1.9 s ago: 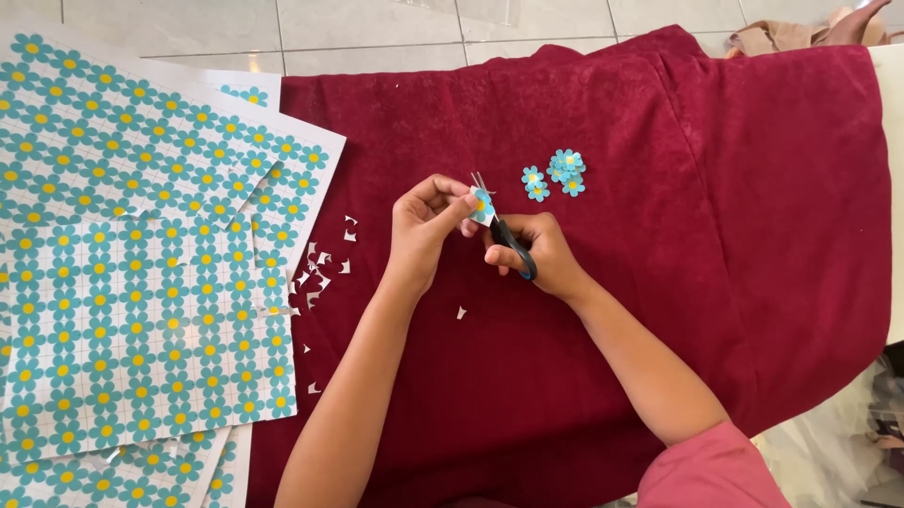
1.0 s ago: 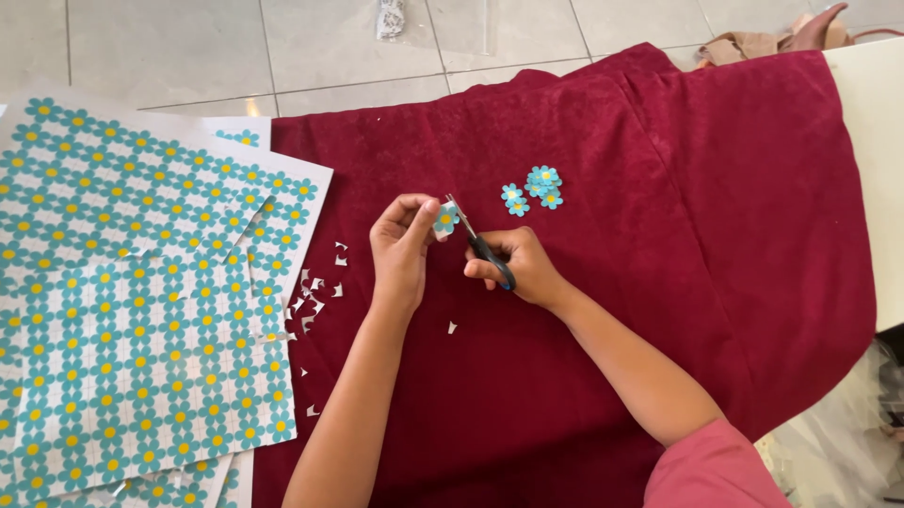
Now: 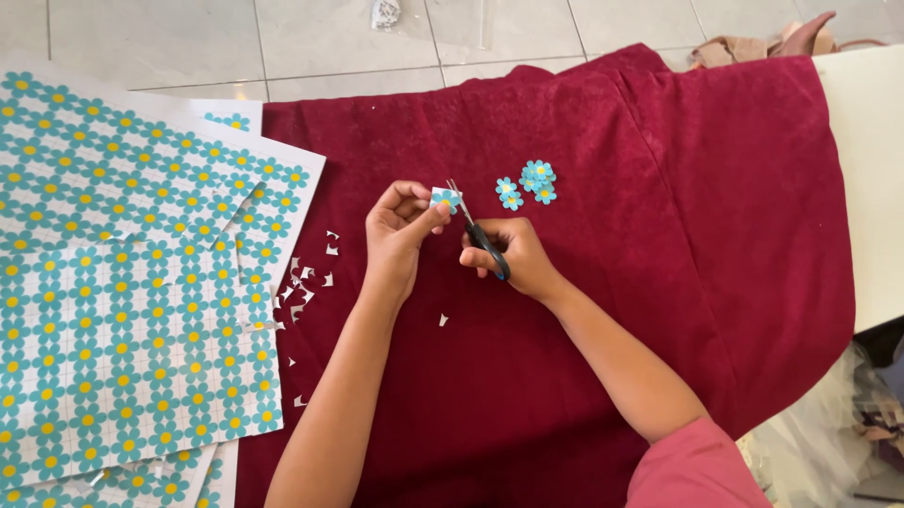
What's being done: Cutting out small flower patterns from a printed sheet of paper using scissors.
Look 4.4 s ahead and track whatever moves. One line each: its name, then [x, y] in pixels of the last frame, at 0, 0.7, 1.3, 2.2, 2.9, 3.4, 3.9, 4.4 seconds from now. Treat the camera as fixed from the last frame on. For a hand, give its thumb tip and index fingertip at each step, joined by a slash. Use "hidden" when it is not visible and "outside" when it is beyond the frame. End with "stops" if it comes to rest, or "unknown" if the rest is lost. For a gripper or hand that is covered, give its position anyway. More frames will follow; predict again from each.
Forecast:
left hand: [448, 207]/[429, 194] [435, 196]/[430, 185] [433, 200]/[425, 183] [440, 204]/[430, 194] [456, 207]/[452, 199] [451, 203]/[440, 198] [448, 208]/[436, 184] [449, 206]/[439, 192]

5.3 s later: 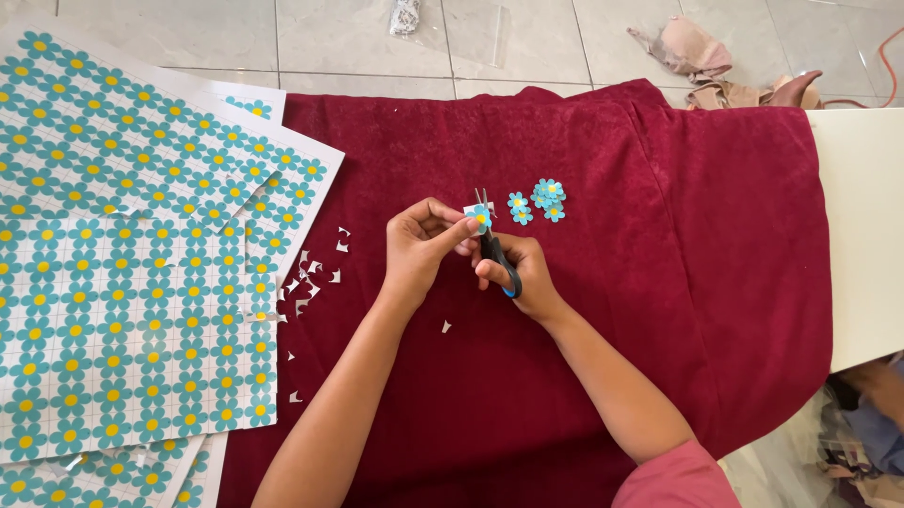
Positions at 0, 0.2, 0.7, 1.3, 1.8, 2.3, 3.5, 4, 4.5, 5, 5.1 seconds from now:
small blue paper flower: [479, 219] [477, 218] [473, 216] [464, 214] [463, 220] [452, 216] [458, 210] [456, 210] [453, 210] [460, 217] [461, 217]
left hand: [479, 222]/[466, 218] [479, 221]/[466, 217] [474, 217]/[462, 203] [461, 206]/[459, 196] [464, 209]/[465, 202] [447, 199]/[444, 189] [460, 210]/[448, 190] [455, 204]/[449, 189] [444, 201]/[436, 190] [457, 207]/[446, 199] [457, 206]/[446, 199]
right hand: [468, 263]/[471, 268] [466, 262]/[469, 267] [463, 262]/[470, 269] [462, 264]/[473, 271] [461, 273]/[471, 275] [463, 272]/[473, 277] [459, 270]/[469, 270] [460, 272]/[473, 275] [460, 277]/[477, 281] stops

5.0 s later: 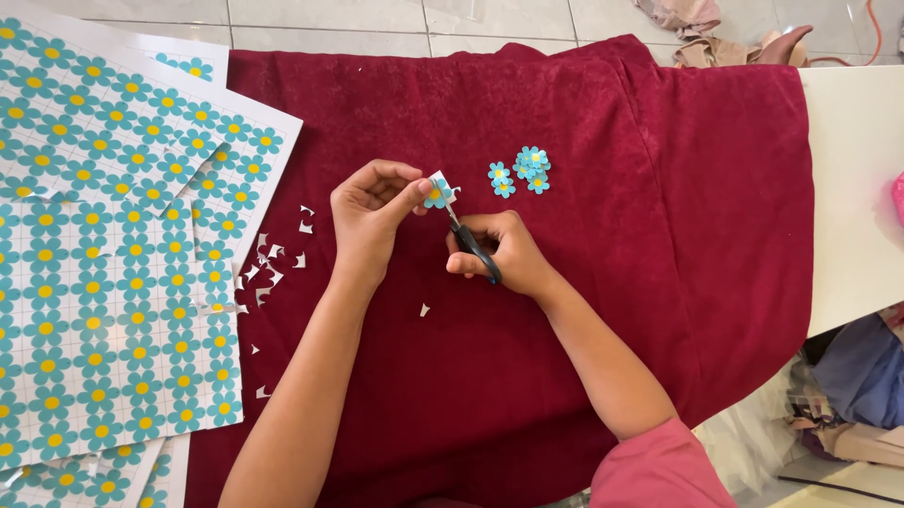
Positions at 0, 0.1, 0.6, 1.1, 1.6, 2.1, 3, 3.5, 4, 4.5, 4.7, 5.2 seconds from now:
left hand: [433, 181]/[420, 172] [433, 180]/[420, 172] [449, 197]/[436, 176] [452, 197]/[440, 184] [451, 194]/[439, 182] [434, 187]/[430, 174] [434, 187]/[433, 174] [423, 175]/[417, 166] [433, 181]/[425, 171] [435, 188]/[429, 173] [438, 181]/[435, 168] [428, 176]/[421, 173]
right hand: [436, 266]/[455, 265] [436, 265]/[455, 264] [445, 248]/[452, 251] [445, 246]/[451, 250] [443, 241]/[453, 251] [442, 247]/[453, 253] [439, 250]/[449, 252] [440, 254]/[455, 259] stops

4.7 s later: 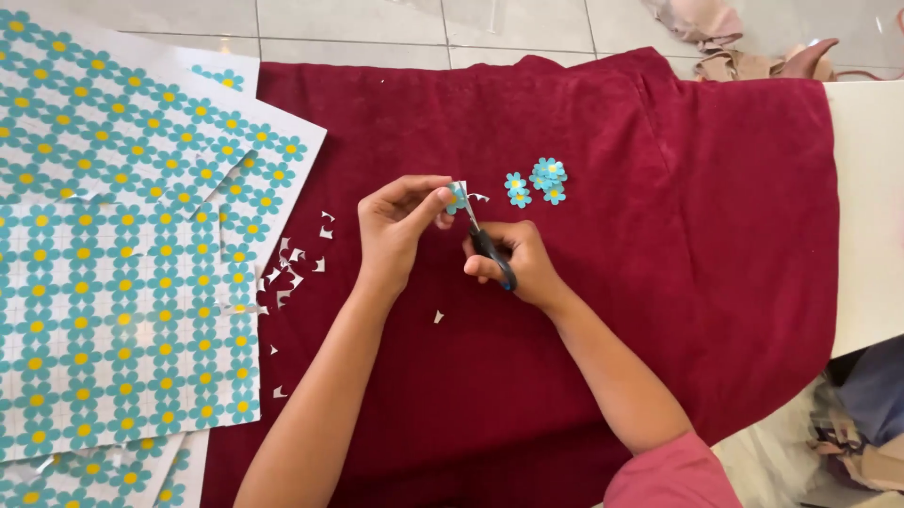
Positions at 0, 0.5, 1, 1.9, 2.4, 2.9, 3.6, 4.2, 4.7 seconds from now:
left hand: [451, 191]/[449, 178] [441, 186]/[435, 183] [436, 184]/[430, 181] [468, 207]/[457, 188] [465, 202]/[455, 197] [465, 205]/[454, 200] [453, 196]/[448, 191] [433, 180]/[433, 177] [464, 212]/[449, 200]

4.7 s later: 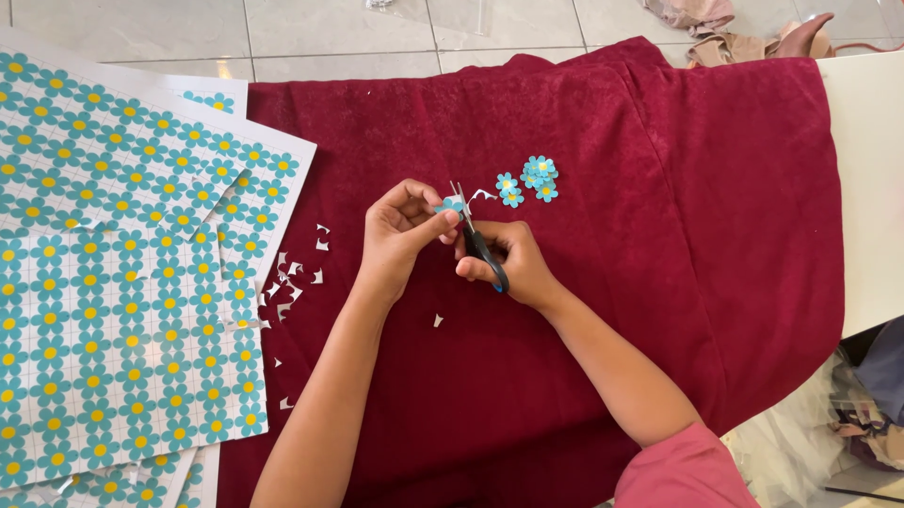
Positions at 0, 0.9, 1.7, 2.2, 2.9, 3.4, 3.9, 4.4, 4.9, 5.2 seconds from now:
left hand: [457, 215]/[442, 204] [437, 200]/[422, 185] [440, 204]/[428, 196] [434, 198]/[426, 190] [441, 205]/[431, 194] [453, 209]/[443, 204] [456, 209]/[449, 205] [446, 206]/[440, 205] [445, 205]/[438, 206] [451, 213]/[445, 212]

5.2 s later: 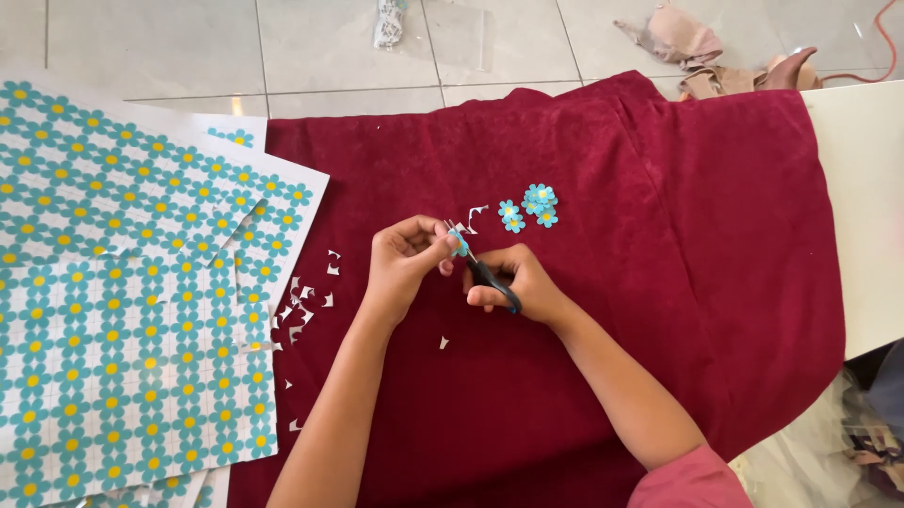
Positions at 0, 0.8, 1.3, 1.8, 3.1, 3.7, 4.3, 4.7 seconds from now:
small blue paper flower: [458, 243] [455, 235] [451, 235] [448, 235] [441, 236] [438, 232] [434, 231] [458, 252]
left hand: [457, 239]/[450, 238] [453, 234]/[445, 227] [450, 232]/[445, 223] [446, 228]/[443, 219] [436, 228]/[407, 202] [433, 219]/[404, 201] [429, 216]/[405, 204] [461, 236]/[442, 222]
right hand: [455, 300]/[468, 297] [457, 286]/[474, 291] [455, 286]/[478, 292] [456, 284]/[480, 293] [455, 286]/[475, 294] [457, 288]/[474, 295] [456, 292]/[476, 299] [458, 281]/[466, 271]

